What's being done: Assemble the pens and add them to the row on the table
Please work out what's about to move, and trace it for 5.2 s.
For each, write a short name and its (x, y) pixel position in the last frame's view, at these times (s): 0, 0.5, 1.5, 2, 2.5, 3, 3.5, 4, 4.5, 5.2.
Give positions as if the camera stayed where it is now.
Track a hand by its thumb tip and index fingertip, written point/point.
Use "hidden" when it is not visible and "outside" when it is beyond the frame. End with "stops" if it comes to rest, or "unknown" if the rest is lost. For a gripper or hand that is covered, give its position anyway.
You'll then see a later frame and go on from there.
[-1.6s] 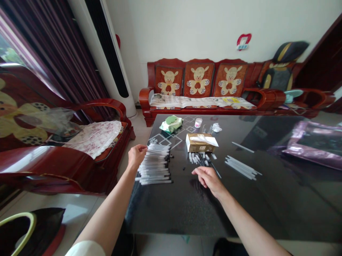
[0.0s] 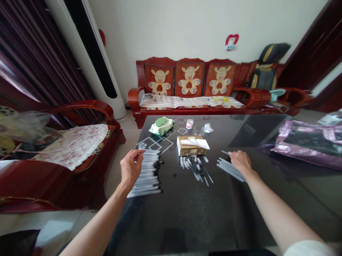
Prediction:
bunch of translucent pen barrels: (230, 169) (222, 172) (209, 193) stops
translucent pen barrel: (227, 153) (229, 157) (246, 194) (246, 194) (225, 172) (212, 176) hidden hidden hidden hidden
translucent pen barrel: hidden hidden (181, 173) (179, 180) (177, 178) (174, 177) stops
left hand: (142, 154)/(146, 152) (144, 157)/(149, 155) (176, 181)/(178, 174) (171, 175)/(170, 176) (170, 173)/(169, 173) stops
right hand: (230, 153)/(233, 157) (222, 173)/(222, 165) (185, 176)/(185, 177) (224, 161)/(226, 157) (230, 169)/(229, 171) (222, 169)/(221, 172) (201, 170)/(200, 170) (191, 170)/(190, 165) (191, 170)/(188, 164) (208, 171)/(207, 172)

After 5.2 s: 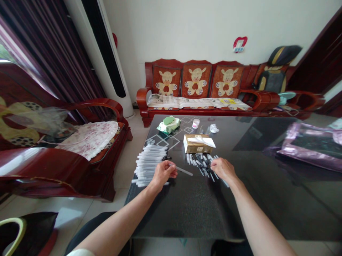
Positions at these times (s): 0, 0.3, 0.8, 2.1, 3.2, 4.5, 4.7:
translucent pen barrel: (182, 170) (182, 170) (178, 165) (175, 163) (178, 156) (185, 164) (185, 164)
left hand: (178, 165)/(175, 166) (177, 165)/(175, 166) (172, 158)/(170, 161) (169, 157)/(168, 159) (169, 160)/(170, 159) (174, 163)/(174, 164) (175, 163)/(175, 165)
right hand: (214, 167)/(212, 169) (217, 170)/(216, 171) (215, 169)/(216, 171) (202, 177)/(203, 178) (215, 164)/(215, 165) (198, 166)/(200, 164) (197, 166)/(200, 165)

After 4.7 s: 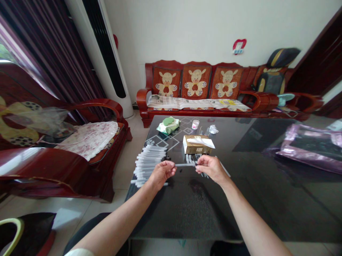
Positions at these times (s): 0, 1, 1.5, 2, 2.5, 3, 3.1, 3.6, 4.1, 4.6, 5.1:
right hand: (196, 167)/(199, 165) (196, 169)/(198, 167) (196, 169)/(198, 167) (195, 168)/(195, 166) (196, 163)/(196, 168) (197, 163)/(196, 168) (195, 165)/(195, 167) (195, 164)/(195, 170) (196, 163)/(195, 169) (196, 163)/(195, 169) (192, 168)/(193, 173)

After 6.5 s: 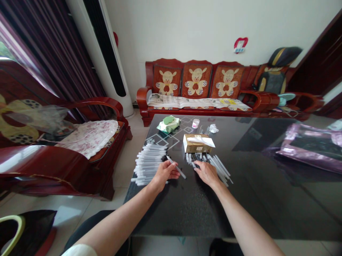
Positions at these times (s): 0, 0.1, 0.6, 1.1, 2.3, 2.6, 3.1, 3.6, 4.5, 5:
left hand: (177, 163)/(177, 165) (178, 163)/(177, 165) (179, 165)/(180, 168) (178, 163)/(181, 165) (170, 157)/(170, 157) (169, 157)/(171, 156) (172, 159)/(173, 159) (172, 160)/(174, 159) (174, 160)/(175, 159) (173, 161)/(174, 162)
right hand: (195, 168)/(193, 163) (194, 168)/(193, 163) (191, 168)/(191, 170) (187, 167)/(187, 172) (188, 168)/(184, 172) (187, 169)/(184, 173) (185, 169)/(183, 172) (184, 169)/(183, 175) (185, 169)/(184, 177) (183, 172)/(184, 178)

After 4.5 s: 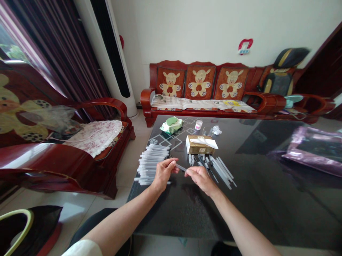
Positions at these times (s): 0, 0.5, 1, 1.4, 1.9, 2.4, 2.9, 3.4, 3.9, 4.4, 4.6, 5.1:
left hand: (177, 161)/(178, 160) (176, 162)/(177, 163) (175, 159)/(177, 161) (176, 160)/(177, 164) (176, 159)/(178, 163) (176, 159)/(179, 163) (175, 160)/(179, 162) (177, 162)/(177, 166) (177, 163)/(177, 166) (172, 158)/(176, 161) (176, 161)/(177, 164) (175, 161)/(174, 172)
right hand: (188, 170)/(187, 177) (186, 172)/(187, 179) (186, 171)/(187, 177) (186, 172)/(187, 177) (187, 169)/(186, 178) (188, 169)/(186, 177) (185, 173)/(180, 180) (183, 173)/(183, 182) (184, 175)/(185, 180) (185, 171)/(182, 179) stops

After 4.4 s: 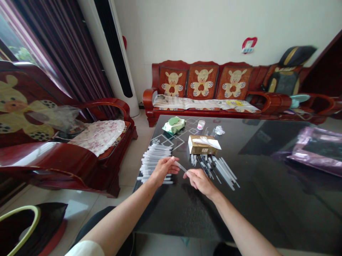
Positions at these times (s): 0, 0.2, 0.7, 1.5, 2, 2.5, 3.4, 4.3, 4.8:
translucent pen barrel: (182, 167) (182, 169) (182, 169) (183, 170) (183, 170) (184, 173) (169, 158) (173, 159) (176, 161)
left hand: (175, 158)/(179, 160) (179, 161)/(180, 164) (178, 161)/(177, 172) (180, 162)/(176, 172) (180, 163)/(179, 176) (183, 169)/(182, 173) (160, 155)/(159, 154) (164, 155)/(163, 155) (166, 155)/(164, 155)
right hand: (188, 171)/(185, 179) (188, 171)/(185, 180) (189, 171)/(185, 180) (188, 174)/(188, 183) (189, 173)/(187, 183) (189, 174)/(187, 183) (208, 163)/(207, 166) (196, 170)/(192, 166) (193, 171)/(195, 175)

